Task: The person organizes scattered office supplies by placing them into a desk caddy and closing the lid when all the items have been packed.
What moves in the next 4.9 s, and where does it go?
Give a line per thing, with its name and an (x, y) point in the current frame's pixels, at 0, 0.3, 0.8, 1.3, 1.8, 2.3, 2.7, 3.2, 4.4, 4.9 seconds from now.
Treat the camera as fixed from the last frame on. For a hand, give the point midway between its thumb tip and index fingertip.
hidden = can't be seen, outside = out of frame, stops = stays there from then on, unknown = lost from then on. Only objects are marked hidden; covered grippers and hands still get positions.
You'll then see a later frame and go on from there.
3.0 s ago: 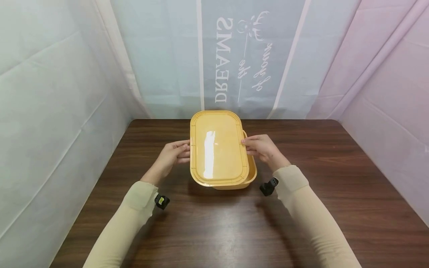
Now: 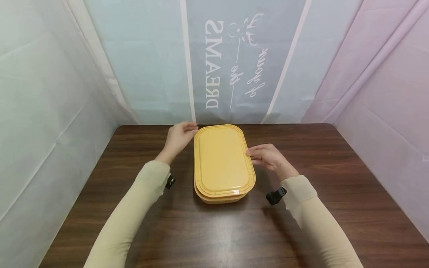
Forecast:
yellow plastic lid: (223, 159) (221, 169) (222, 187) (224, 194) (237, 163) (243, 153) (238, 154) (231, 149) (220, 164) (220, 165)
left hand: (203, 129) (237, 135) (232, 151) (231, 158) (225, 126) (221, 119) (211, 130) (206, 125) (196, 149) (196, 150)
right hand: (251, 153) (246, 154) (242, 162) (240, 162) (258, 170) unknown

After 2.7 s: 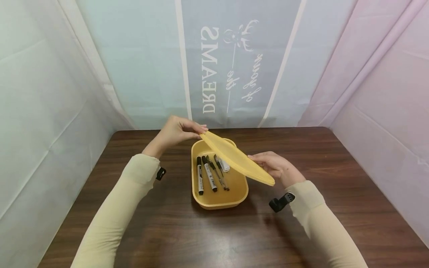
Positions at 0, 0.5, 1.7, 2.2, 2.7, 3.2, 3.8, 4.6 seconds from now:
yellow plastic lid: (235, 158) (228, 154) (217, 168) (216, 169) (218, 170) stops
left hand: (207, 135) (202, 130) (193, 153) (193, 154) (200, 149) (210, 147) stops
right hand: (251, 160) (252, 153) (242, 163) (241, 163) (239, 147) (226, 145) (224, 147) unknown

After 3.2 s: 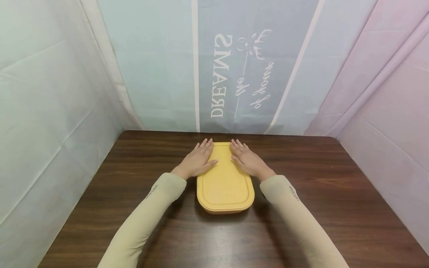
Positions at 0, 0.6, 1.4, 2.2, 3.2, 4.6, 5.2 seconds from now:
left hand: (218, 152) (219, 153) (219, 154) (218, 154) (215, 182) (215, 180) (225, 199)

